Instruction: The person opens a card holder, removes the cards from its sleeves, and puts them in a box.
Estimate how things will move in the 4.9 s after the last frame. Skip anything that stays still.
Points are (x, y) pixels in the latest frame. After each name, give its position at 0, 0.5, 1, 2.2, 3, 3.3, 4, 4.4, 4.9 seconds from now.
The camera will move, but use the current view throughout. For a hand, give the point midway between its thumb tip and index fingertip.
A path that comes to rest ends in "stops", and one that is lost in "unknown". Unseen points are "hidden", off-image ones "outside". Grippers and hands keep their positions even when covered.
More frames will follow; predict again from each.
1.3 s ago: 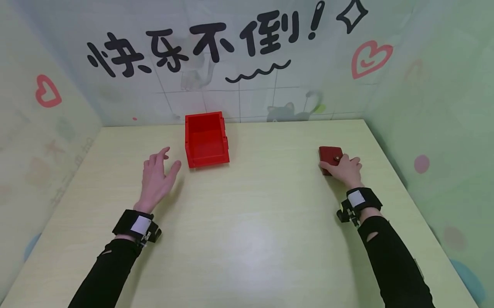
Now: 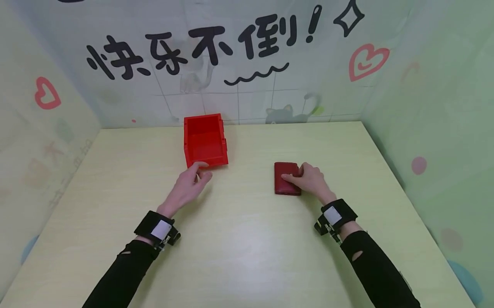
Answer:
dark red card holder: (287, 179) (272, 184) (263, 188) (257, 188) (257, 188) (257, 188) (257, 188) (258, 188) (262, 189)
left hand: (208, 171) (227, 182) (238, 188) (244, 192) (244, 192) (245, 186) (249, 179) (253, 178) (264, 179)
right hand: (287, 177) (273, 182) (265, 186) (259, 186) (266, 185) (274, 182) (281, 186) stops

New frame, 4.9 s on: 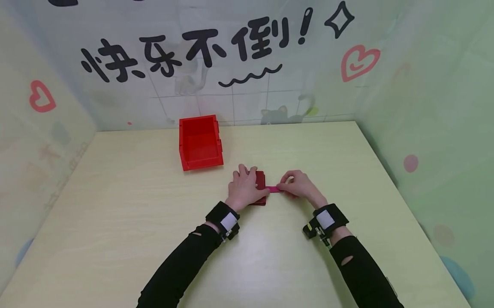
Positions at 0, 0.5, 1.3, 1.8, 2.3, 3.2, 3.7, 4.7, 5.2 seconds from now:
dark red card holder: (257, 189) (254, 188) (246, 189) (241, 189) stops
black VIP card: hidden hidden (250, 189) (250, 189) (250, 189) (250, 189) (250, 189) (242, 189) (235, 188)
left hand: (259, 179) (254, 175) (228, 171) (217, 175) (216, 179) (238, 186) (238, 187) (233, 184) (226, 181)
right hand: (275, 184) (275, 184) (275, 184) (260, 186) stops

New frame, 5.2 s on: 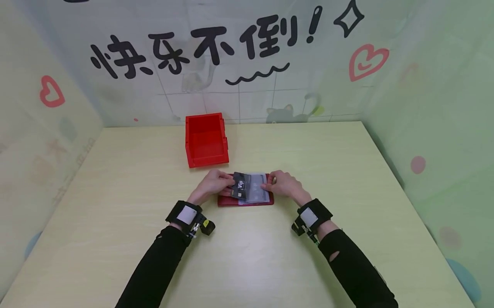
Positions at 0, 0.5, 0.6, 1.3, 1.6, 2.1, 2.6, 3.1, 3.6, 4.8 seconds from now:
black VIP card: (241, 187) (219, 169) (215, 166) (209, 142) (212, 140) (210, 140) (207, 144) stops
left hand: (232, 180) (213, 166) (208, 162) (208, 145) (211, 143) (214, 149) (216, 152) (216, 153) (235, 164) (234, 176)

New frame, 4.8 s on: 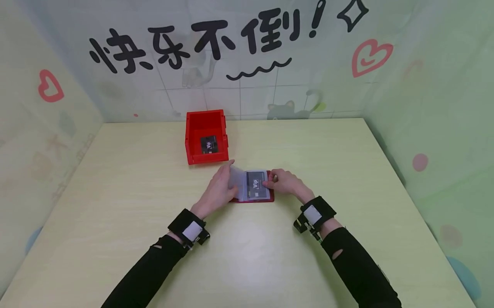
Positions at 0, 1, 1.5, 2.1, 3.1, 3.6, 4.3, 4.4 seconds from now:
black VIP card: (256, 185) (257, 186) (257, 186) (253, 185) (234, 182) (218, 165) (210, 145) (209, 142)
left hand: (234, 173) (246, 183) (246, 183) (242, 183) (227, 177) (212, 163) (202, 139) (202, 137)

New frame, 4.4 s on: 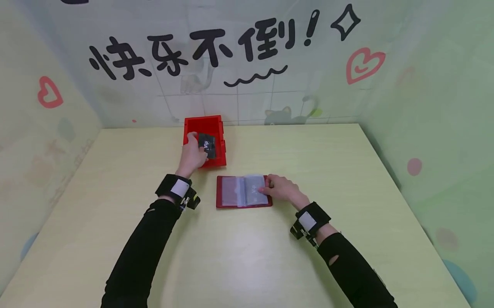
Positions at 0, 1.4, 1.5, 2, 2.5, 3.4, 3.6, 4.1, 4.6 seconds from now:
left hand: (200, 142) (213, 151) (214, 151) (215, 154) (240, 166) (245, 182) (233, 175) (232, 182) (242, 186)

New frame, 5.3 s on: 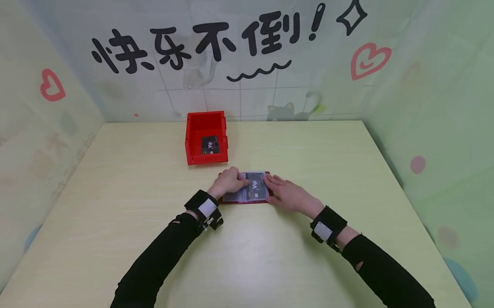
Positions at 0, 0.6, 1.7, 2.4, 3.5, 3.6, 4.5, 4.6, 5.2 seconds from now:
black VIP card: (255, 186) (251, 186) (232, 176) (207, 144) (216, 143) (213, 141) (214, 146) stops
left hand: (242, 183) (238, 181) (227, 168) (200, 137) (215, 149) (215, 149) (219, 144) (222, 146) (253, 184)

